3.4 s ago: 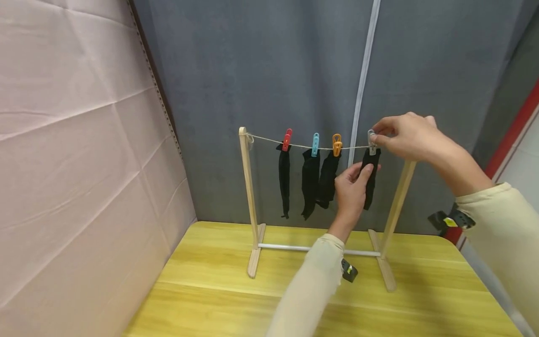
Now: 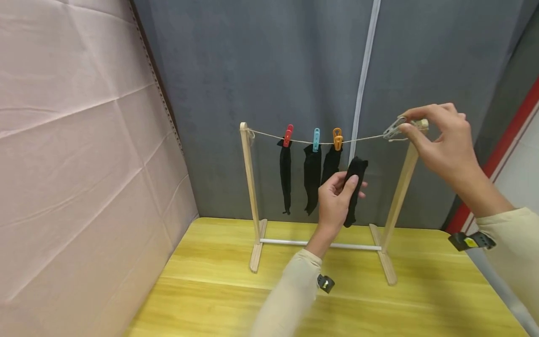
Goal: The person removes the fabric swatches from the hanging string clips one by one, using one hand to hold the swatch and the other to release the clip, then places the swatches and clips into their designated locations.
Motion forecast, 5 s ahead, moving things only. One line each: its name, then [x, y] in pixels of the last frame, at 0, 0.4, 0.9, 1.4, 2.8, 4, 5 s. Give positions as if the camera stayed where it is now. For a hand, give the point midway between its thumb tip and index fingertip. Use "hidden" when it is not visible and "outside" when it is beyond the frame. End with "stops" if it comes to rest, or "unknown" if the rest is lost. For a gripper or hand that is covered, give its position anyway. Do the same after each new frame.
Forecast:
black fabric swatch: [355, 191] [329, 201] [288, 215] [258, 224] [221, 269] [218, 274] [218, 274]
gray clothespin: [394, 129] [398, 159] [410, 196] [418, 219] [417, 283] [419, 290] [419, 290]
left hand: [360, 178] [331, 187] [292, 202] [256, 212] [226, 259] [220, 255] [246, 217]
right hand: [405, 122] [409, 157] [420, 200] [426, 224] [414, 283] [414, 281] [412, 227]

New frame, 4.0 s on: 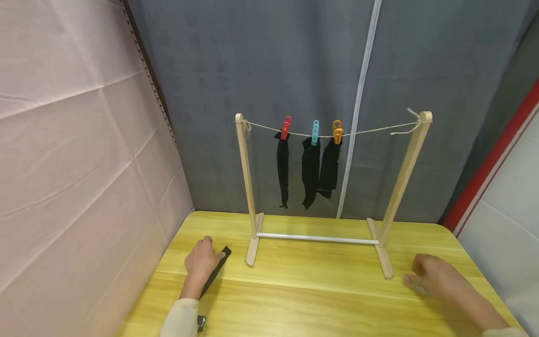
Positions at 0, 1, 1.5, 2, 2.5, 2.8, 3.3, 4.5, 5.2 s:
left hand: [215, 251] [242, 214] [277, 209] [313, 199] [324, 179] [331, 173] [336, 178] stops
right hand: [411, 277] [412, 222] [402, 221] [389, 211] [383, 210] [376, 209] [366, 186] [335, 126] [333, 126]

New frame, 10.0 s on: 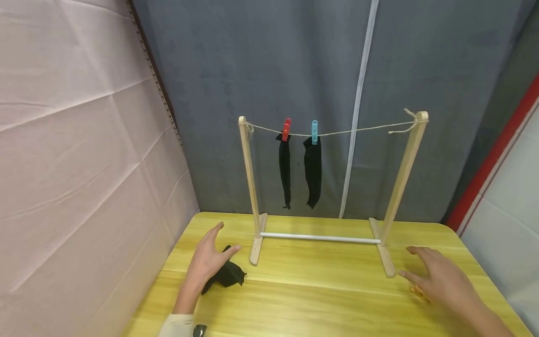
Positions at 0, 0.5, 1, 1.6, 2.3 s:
left hand: [230, 235] [248, 221] [282, 220] [300, 203] [319, 198]
right hand: [407, 264] [404, 218] [379, 200] [352, 173] [333, 139]

